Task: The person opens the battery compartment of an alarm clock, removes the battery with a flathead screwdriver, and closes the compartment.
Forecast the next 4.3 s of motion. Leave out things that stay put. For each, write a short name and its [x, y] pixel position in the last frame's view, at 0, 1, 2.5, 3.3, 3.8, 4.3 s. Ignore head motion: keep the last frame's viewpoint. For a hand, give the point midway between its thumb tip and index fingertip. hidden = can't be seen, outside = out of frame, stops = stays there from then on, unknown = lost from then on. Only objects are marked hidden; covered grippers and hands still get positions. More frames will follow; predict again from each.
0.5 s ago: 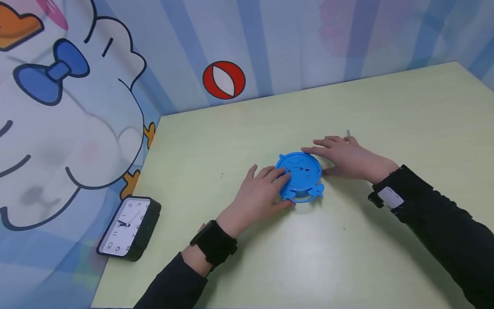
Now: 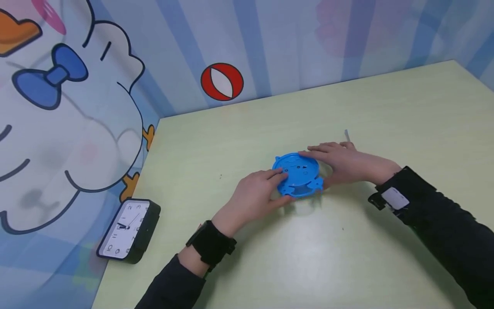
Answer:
blue alarm clock: [298, 174] [293, 172] [296, 188] stops
left hand: [286, 185] [276, 159] [278, 182] [289, 188] [273, 183] [282, 189]
right hand: [304, 170] [302, 172] [309, 185] [306, 173] [314, 187] [317, 190]

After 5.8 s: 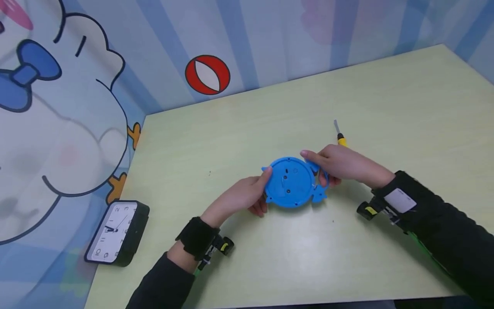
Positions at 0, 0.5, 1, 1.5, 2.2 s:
blue alarm clock: [291, 182] [293, 189] [295, 189] [298, 190] [293, 190]
left hand: [269, 185] [267, 186] [275, 187] [281, 189] [267, 186]
right hand: [306, 168] [307, 175] [312, 171] [313, 182] [311, 182]

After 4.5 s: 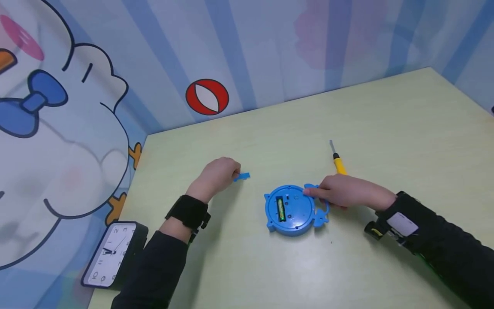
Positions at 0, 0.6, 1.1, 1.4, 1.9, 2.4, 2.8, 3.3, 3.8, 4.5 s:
green and black battery: [281, 209] [281, 209] [281, 209] [281, 209] [281, 209] [281, 205] [283, 198] [293, 193] stops
left hand: [238, 174] [238, 174] [238, 172] [247, 178] [262, 219] [264, 217] [262, 200] [274, 184] [275, 187] [315, 236]
right hand: [311, 197] [312, 198] [311, 197] [311, 194] [288, 177] [288, 186] [300, 193] [311, 205] [313, 205] [337, 168]

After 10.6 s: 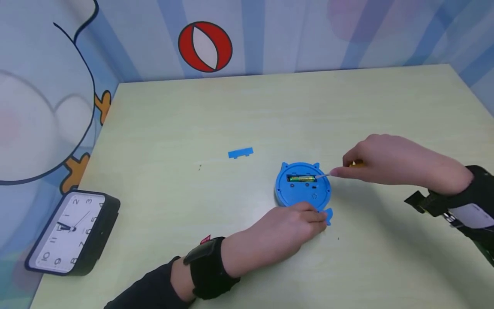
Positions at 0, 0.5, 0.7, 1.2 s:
yellow-handled flathead screwdriver: [352, 165] [348, 165] [346, 164] [360, 140]
right hand: [333, 177] [330, 176] [329, 176] [340, 153]

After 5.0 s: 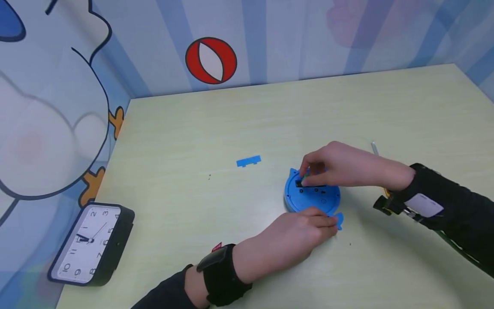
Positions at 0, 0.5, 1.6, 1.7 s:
green and black battery: [307, 175] [308, 180] [356, 144] [355, 145]
right hand: [299, 179] [304, 182] [348, 146] [348, 145]

